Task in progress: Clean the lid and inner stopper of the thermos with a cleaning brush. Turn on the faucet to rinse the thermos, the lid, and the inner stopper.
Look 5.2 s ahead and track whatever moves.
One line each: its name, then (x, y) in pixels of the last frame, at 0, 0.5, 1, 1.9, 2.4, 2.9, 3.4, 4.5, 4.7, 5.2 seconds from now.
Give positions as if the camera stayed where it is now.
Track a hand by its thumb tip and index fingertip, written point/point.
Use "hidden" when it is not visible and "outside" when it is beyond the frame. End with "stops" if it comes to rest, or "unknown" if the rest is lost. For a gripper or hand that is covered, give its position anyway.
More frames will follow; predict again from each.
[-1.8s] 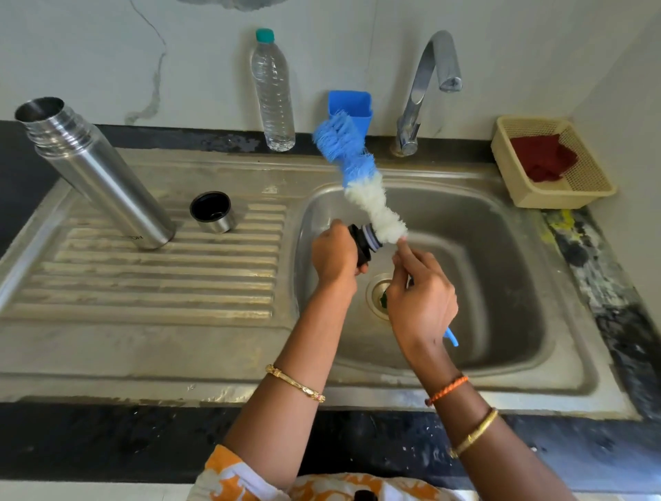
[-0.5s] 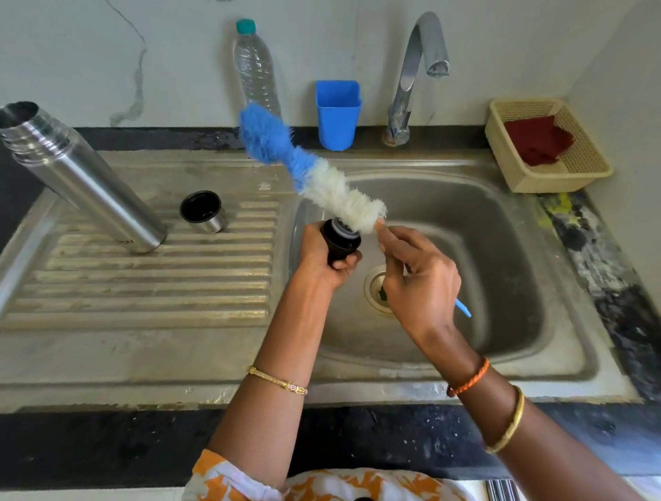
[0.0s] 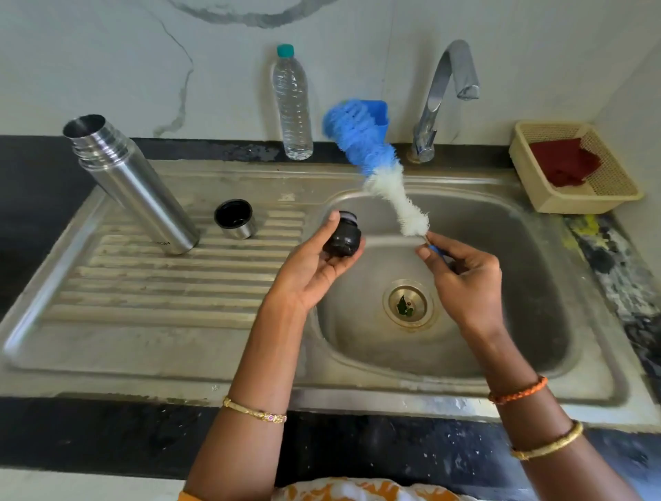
blue and white bottle brush: (412, 219) (334, 235) (349, 226) (430, 64) (397, 82) (396, 80) (394, 66) (399, 60) stops
black inner stopper: (343, 236) (224, 259) (215, 265) stops
steel thermos body: (134, 188) (134, 188) (134, 188) (134, 188) (134, 188) (134, 188) (134, 188) (133, 190) (134, 188) (207, 150)
left hand: (338, 217)/(348, 226) (245, 259)/(210, 241) (233, 268)/(205, 249) (377, 148)/(341, 126) (379, 140)/(349, 126) (380, 143)/(346, 136) (351, 115)/(332, 99) (96, 203)/(65, 162) (90, 197)/(53, 147) (139, 93)/(66, 4)
right hand: (423, 247)/(428, 230) (343, 266)/(335, 257) (356, 258)/(354, 243) (470, 8)/(461, 13) (415, 23)/(415, 32) (415, 34)/(404, 33) (405, 6)/(396, 7) (109, 220)/(154, 179) (113, 212)/(146, 185) (204, 196)/(231, 135)

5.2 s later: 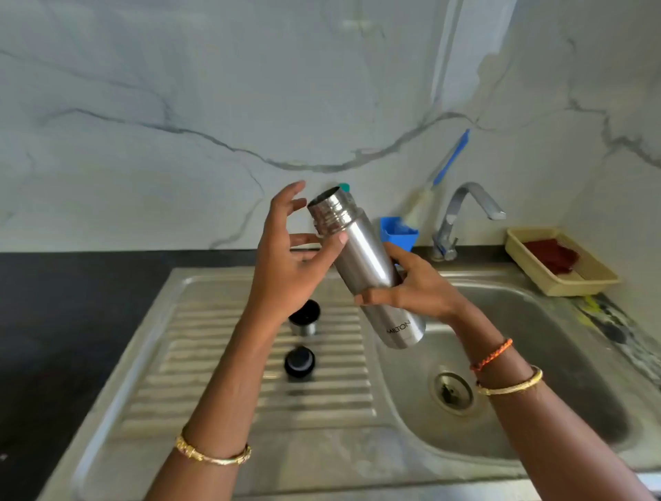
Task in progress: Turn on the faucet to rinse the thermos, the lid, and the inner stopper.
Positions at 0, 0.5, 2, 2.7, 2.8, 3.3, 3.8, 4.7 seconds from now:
steel thermos body: (366, 267) (478, 340) (471, 313) (470, 310) (475, 311) (468, 293) (490, 313) (472, 302)
left hand: (344, 234)/(310, 187) (471, 323)/(453, 308) (466, 288)/(447, 288) (477, 288)/(462, 284) (481, 292)/(464, 283) (474, 263)/(466, 261) (466, 251)/(476, 260) (459, 237)/(469, 255)
right hand: (356, 299)/(363, 254) (484, 367)/(465, 329) (451, 255)/(448, 266) (467, 280)/(451, 281) (478, 286)/(460, 275) (476, 278)/(468, 262) (473, 287)/(454, 255) (446, 301)/(453, 249)

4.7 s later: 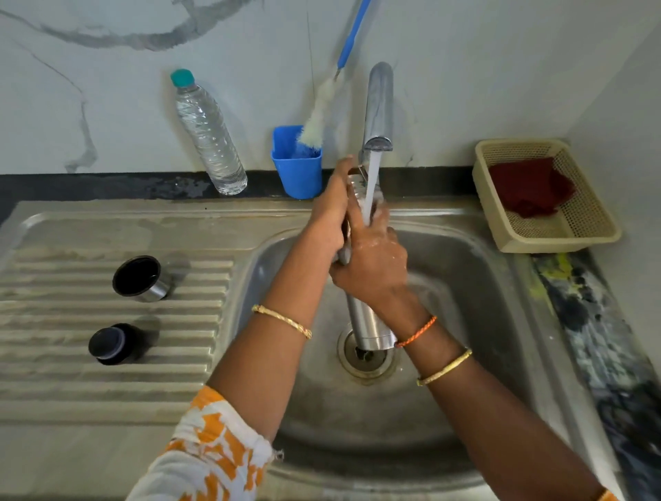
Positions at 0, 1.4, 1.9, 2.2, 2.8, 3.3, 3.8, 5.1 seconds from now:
steel thermos body: (367, 263) (362, 260) (369, 264) (361, 270) (358, 241) (324, 237) (315, 240) (287, 221)
left hand: (361, 163)/(376, 192) (339, 193)/(352, 206) (359, 196)/(368, 214) (346, 200)/(363, 213) (360, 191)/(351, 195) (334, 207)/(318, 209) (301, 211)/(307, 212) (282, 194)/(272, 206)
right hand: (330, 260)/(346, 184) (349, 278)/(350, 213) (346, 284)/(355, 213) (362, 277)/(361, 214) (349, 281)/(355, 222) (332, 280)/(334, 229) (385, 206)/(364, 216) (366, 231)/(363, 225)

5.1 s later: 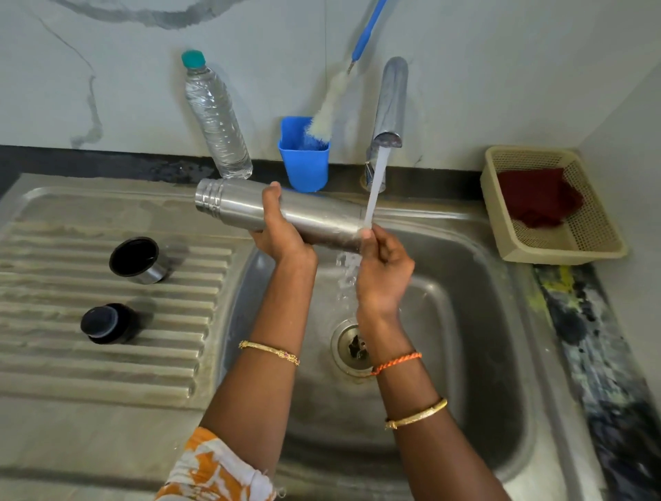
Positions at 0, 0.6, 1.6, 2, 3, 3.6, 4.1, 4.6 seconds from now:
steel thermos body: (289, 214) (369, 278) (355, 266) (359, 254) (382, 260) (358, 260) (370, 274) (352, 271)
left hand: (286, 186)/(275, 198) (351, 215)/(369, 233) (380, 278)/(354, 245) (383, 256)/(361, 237) (417, 239)/(392, 205) (401, 230)/(383, 226) (372, 218)/(353, 216) (328, 310)/(349, 308)
right hand: (368, 229)/(366, 224) (344, 189)/(337, 213) (332, 228)/(349, 201) (346, 247)/(357, 233) (380, 275)/(364, 277) unknown

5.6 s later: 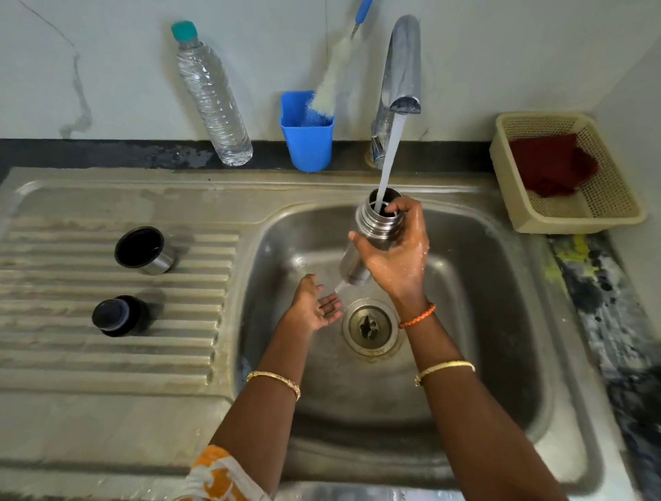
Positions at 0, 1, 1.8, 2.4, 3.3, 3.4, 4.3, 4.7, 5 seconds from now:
steel thermos body: (370, 238) (372, 256) (348, 266) (407, 293) (237, 341) (195, 327) outside (4, 194) (5, 196)
left hand: (319, 275)/(331, 284) (401, 234)/(351, 184) (369, 241)/(311, 182) (326, 271)/(318, 271) (235, 355)/(244, 307) (169, 358)/(191, 283) (18, 260)/(4, 223) (10, 264)/(24, 237) (21, 269)/(14, 237)
right hand: (353, 235)/(387, 207) (402, 168)/(413, 173) (360, 290)/(362, 230) (382, 303)/(435, 266) (222, 322)/(238, 319) (162, 317)/(202, 295) outside outside/(1, 183) outside/(22, 196)

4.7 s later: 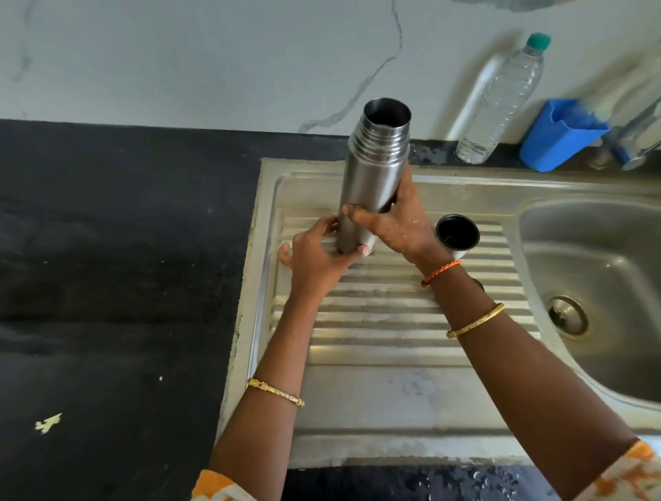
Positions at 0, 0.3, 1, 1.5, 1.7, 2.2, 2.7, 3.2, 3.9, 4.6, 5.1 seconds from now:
steel thermos body: (371, 178) (366, 180) (362, 199) stops
steel cup lid with black lining: (456, 236) (456, 236) (480, 227) (629, 257) (602, 257) (590, 230) (621, 218) (645, 203) (609, 215) (659, 210) (603, 218)
chrome faucet lever: (629, 157) (629, 157) (629, 157) (629, 157) (629, 157) (643, 158) outside stops
left hand: (376, 243)/(347, 220) (368, 249)/(338, 220) (489, 240)/(495, 212) (642, 234)/(654, 247) (610, 236)/(621, 245) (587, 210)/(604, 221) (636, 213)/(647, 211) outside (635, 215)/(658, 207) outside (626, 205)/(652, 203)
right hand: (349, 211)/(377, 167) (350, 226)/(377, 180) (500, 248)/(480, 226) outside outside (655, 140)/(614, 152) (645, 189)/(636, 187) outside/(646, 221) (616, 239)/(609, 214) outside/(652, 211) (656, 186)/(620, 194)

